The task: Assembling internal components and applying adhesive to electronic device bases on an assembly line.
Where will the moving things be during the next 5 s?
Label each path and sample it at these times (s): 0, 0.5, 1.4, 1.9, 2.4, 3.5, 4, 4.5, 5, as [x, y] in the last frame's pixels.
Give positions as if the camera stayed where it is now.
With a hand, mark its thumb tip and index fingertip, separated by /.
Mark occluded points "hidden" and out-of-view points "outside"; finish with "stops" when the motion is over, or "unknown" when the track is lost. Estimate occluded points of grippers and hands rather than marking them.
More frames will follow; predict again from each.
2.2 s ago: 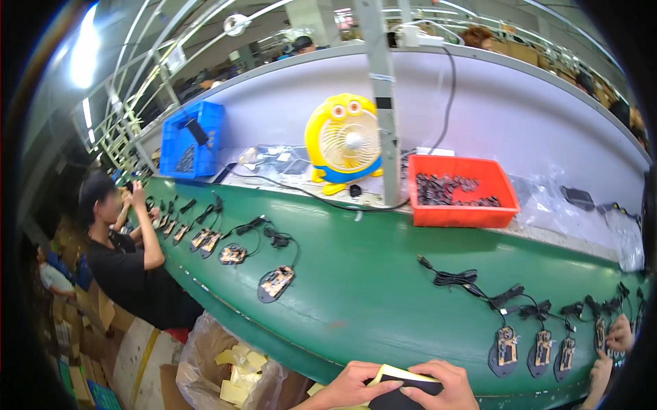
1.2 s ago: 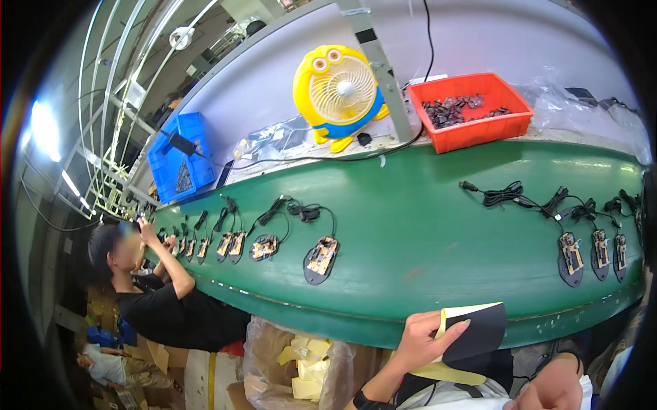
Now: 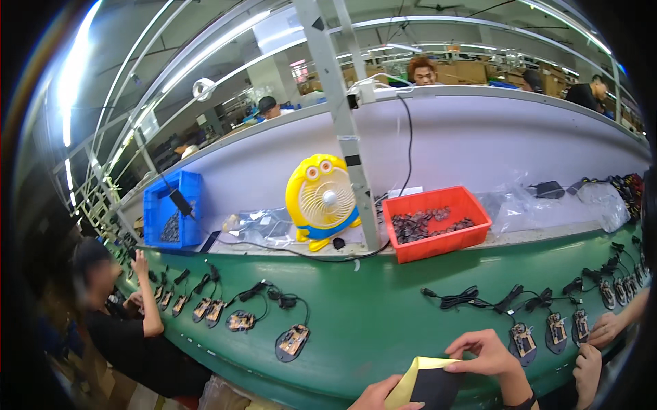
black adhesive sheet with yellow backing: [426, 386] [410, 409] [411, 400] [409, 386] outside outside hidden hidden hidden
left hand: [418, 404]/[411, 380] [390, 404]/[391, 397] [396, 388]/[392, 370] outside outside outside outside outside/[388, 407] outside/[395, 408]
right hand: [446, 370]/[443, 357] [446, 384]/[438, 368] [447, 381]/[435, 368] [452, 361]/[440, 353] outside outside [556, 367]/[560, 360] outside outside

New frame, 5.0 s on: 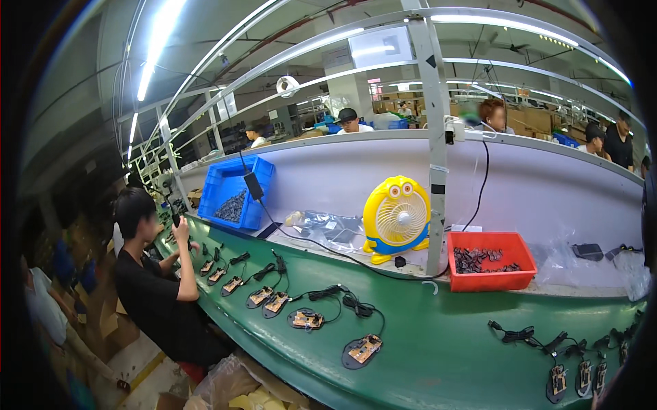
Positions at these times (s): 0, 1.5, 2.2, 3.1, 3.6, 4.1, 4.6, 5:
left hand: outside outside [160, 358]/[160, 347] outside outside outside outside outside
right hand: outside [520, 263]/[520, 258] [564, 406]/[561, 402] outside outside outside outside [375, 367]/[377, 340]

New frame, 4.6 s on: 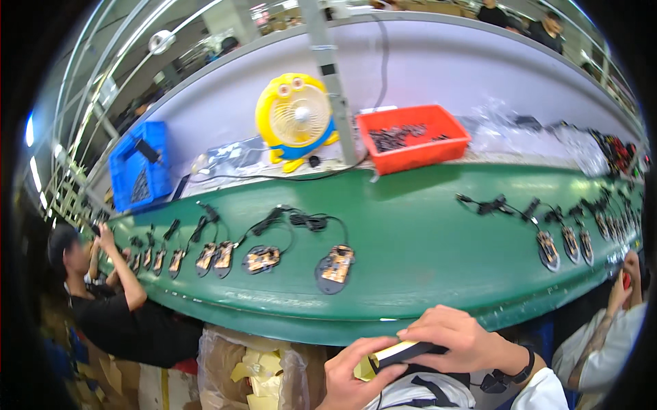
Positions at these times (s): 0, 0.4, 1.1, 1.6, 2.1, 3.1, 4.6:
black adhesive sheet with yellow backing: [400, 356] [393, 363] [417, 322] [419, 324] [421, 326] [406, 332] [383, 336]
wired mouse base with circuit board: [335, 269] [340, 275] [398, 264] [398, 264] [403, 263] [397, 270] [413, 278]
small black scroll wheel: hidden hidden hidden hidden [411, 120] [439, 164] [412, 259]
left hand: [393, 363]/[382, 344] [371, 363]/[367, 358] [404, 308]/[402, 300] [399, 325]/[399, 310] [407, 327]/[406, 312] [404, 323]/[406, 294] [364, 319]/[361, 312]
right hand: [410, 362]/[400, 334] [346, 288]/[335, 258] [416, 187]/[409, 174] [402, 154]/[404, 152] [409, 123]/[408, 117] [444, 218]/[429, 191] [393, 325]/[389, 301]

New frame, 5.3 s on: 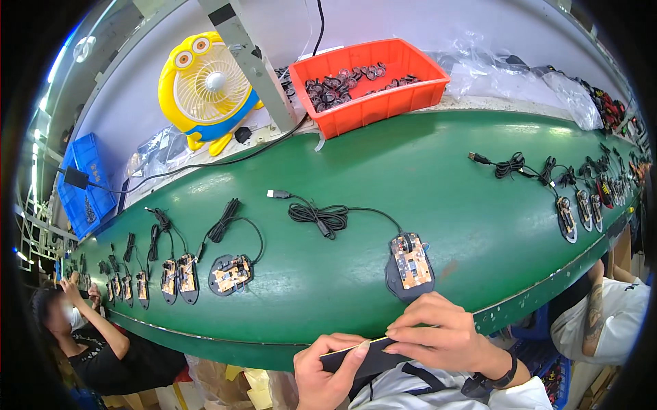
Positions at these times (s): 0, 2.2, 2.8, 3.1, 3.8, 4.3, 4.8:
black adhesive sheet with yellow backing: [368, 357] [451, 338] [455, 330] [459, 329] [463, 332] [464, 331] [318, 337]
wired mouse base with circuit board: [410, 266] [422, 261] [421, 257] [424, 256] [430, 253] [433, 253] [465, 236]
left hand: [363, 344]/[359, 346] [446, 338]/[437, 322] [448, 330]/[440, 319] [450, 327]/[442, 318] [453, 327]/[448, 316] [457, 323]/[449, 311] [316, 310]/[298, 314]
right hand: [390, 350]/[391, 334] [437, 270]/[433, 263] [438, 275]/[432, 267] [444, 274]/[436, 263] [443, 264]/[445, 200] [458, 274]/[456, 214] [466, 232]/[464, 213]

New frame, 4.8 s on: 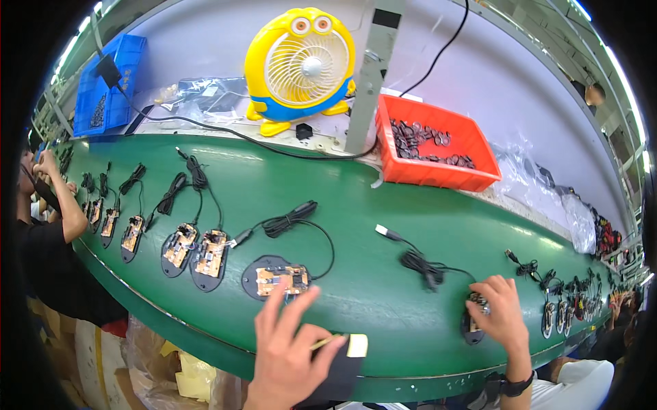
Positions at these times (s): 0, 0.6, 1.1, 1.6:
black adhesive sheet with yellow backing: [339, 367] hidden hidden [374, 384]
wired mouse base with circuit board: [475, 316] [497, 307] stops
wired mouse base with circuit board: [275, 280] [341, 309] [350, 314] [354, 310]
small black scroll wheel: hidden hidden [425, 141] [396, 291]
left hand: [342, 341]/[326, 341] [367, 375]/[356, 365] [381, 391]/[376, 379] [373, 380]/[358, 373]
right hand: [471, 309]/[475, 294] [445, 155]/[444, 150] [427, 153]/[429, 142] [392, 302]/[396, 286]

